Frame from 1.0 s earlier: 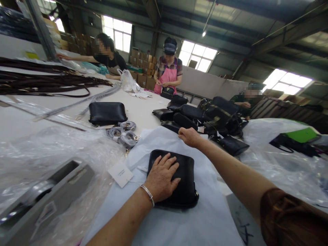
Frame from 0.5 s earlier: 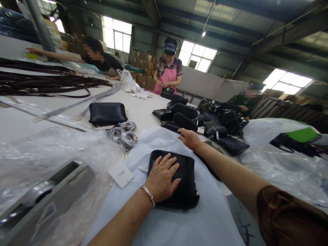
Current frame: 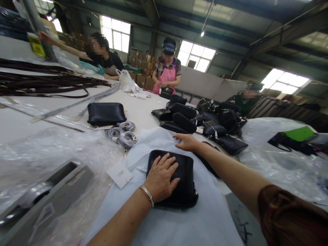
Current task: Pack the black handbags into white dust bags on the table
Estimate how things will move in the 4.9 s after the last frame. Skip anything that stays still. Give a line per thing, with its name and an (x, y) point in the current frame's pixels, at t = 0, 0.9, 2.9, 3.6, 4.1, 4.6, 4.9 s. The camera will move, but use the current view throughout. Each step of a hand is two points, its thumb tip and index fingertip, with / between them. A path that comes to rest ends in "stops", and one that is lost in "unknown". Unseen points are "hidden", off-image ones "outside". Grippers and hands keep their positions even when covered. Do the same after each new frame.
black leather handbag: (172, 178) (172, 178) (172, 186) (175, 181) (179, 182) stops
thin white wrapping sheet: (166, 202) (166, 206) (162, 213) (173, 218) (175, 227) (176, 226) (176, 229)
left hand: (179, 179)/(179, 165) (179, 179)/(179, 164) (180, 178)/(174, 172) (178, 177)/(174, 169) (174, 170)/(173, 171) (173, 167)/(173, 168) (176, 167)/(176, 167)
right hand: (177, 145)/(173, 139) (177, 150)/(174, 151) unknown

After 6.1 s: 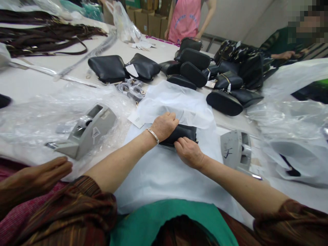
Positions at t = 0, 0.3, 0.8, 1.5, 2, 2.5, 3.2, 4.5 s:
left hand: (174, 123)/(173, 125) (175, 129)/(174, 131) (175, 142)/(173, 143) (158, 145)/(173, 132) (144, 134)/(149, 134) (144, 143)/(150, 144) (193, 134)/(193, 120) (161, 119)/(161, 114)
right hand: (178, 144)/(177, 149) (178, 149)/(178, 154) (177, 153)/(176, 154) (208, 139)/(198, 133) (209, 144)/(200, 138) (213, 147)/(201, 141) (206, 152)/(196, 146) (173, 130)/(175, 116)

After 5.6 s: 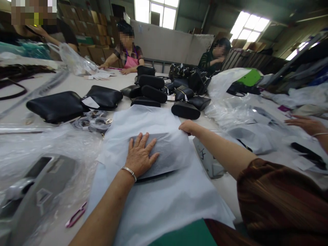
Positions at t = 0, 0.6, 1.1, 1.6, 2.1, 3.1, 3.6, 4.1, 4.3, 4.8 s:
thin white wrapping sheet: (155, 183) (155, 183) (158, 181) (151, 184) (155, 181) (160, 182) (163, 190) (161, 192) (161, 192) (159, 190)
left hand: (158, 153)/(156, 140) (159, 154)/(156, 140) (159, 156)/(155, 141) (158, 155)/(155, 139) (156, 155)/(156, 139) (158, 167)/(156, 147) (158, 167)/(156, 147) unknown
right hand: (179, 131)/(178, 131) (165, 139)/(166, 135) (183, 129)/(186, 132) (153, 149)/(146, 139) (149, 151)/(145, 139) (179, 231)/(165, 209) outside unknown

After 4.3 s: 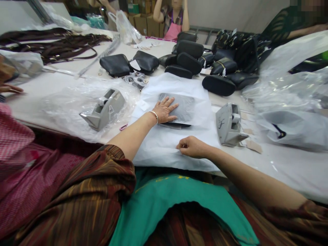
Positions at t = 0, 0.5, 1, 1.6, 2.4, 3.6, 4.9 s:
thin white wrapping sheet: (174, 131) (173, 126) (172, 116) (170, 111) (171, 113) stops
right hand: (182, 150)/(178, 152) (173, 136)/(173, 126) (178, 105)/(174, 107) (177, 102)/(177, 105) (178, 100)/(180, 105) (197, 102)/(198, 97) (206, 110)/(214, 109)

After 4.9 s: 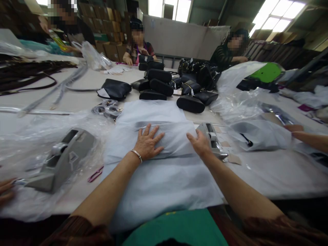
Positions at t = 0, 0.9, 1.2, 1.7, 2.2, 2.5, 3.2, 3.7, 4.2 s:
left hand: (162, 148)/(164, 133) (161, 148)/(163, 133) (162, 148)/(163, 134) (161, 148)/(160, 134) (160, 148)/(159, 131) (151, 142)/(151, 129) (123, 132)/(124, 130) (155, 130)/(157, 123) (159, 134)/(157, 123)
right hand: (187, 135)/(193, 130) (195, 149)/(194, 144) (167, 144)/(161, 135) (159, 136)/(157, 127) (153, 136)/(151, 127) (155, 135)/(154, 125) (155, 135)/(156, 125) (156, 135)/(155, 125) (161, 131)/(164, 120)

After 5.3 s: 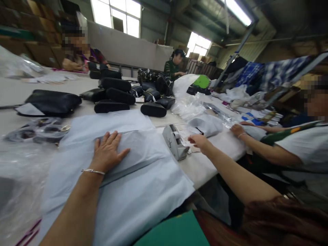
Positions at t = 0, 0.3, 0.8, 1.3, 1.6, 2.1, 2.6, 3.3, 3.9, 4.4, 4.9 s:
piece of clear tape: hidden (184, 142) (190, 148) (185, 155) (130, 146) (126, 138) (126, 138) (126, 131) (124, 134) (125, 131) (125, 134)
left hand: (127, 148)/(120, 134) (126, 147)/(119, 134) (126, 147)/(119, 134) (127, 149)/(120, 135) (128, 150)/(120, 135) (128, 151)/(121, 135) (128, 151)/(127, 139) stops
right hand: (189, 135)/(188, 139) (184, 144)/(185, 145) (192, 151)/(194, 154) (182, 159)/(184, 161) (139, 151)/(133, 140) (132, 142)/(127, 134) (133, 142)/(126, 134) (123, 128)/(128, 134) (124, 131)/(127, 131) (126, 130)/(127, 129) (131, 122)/(130, 122)

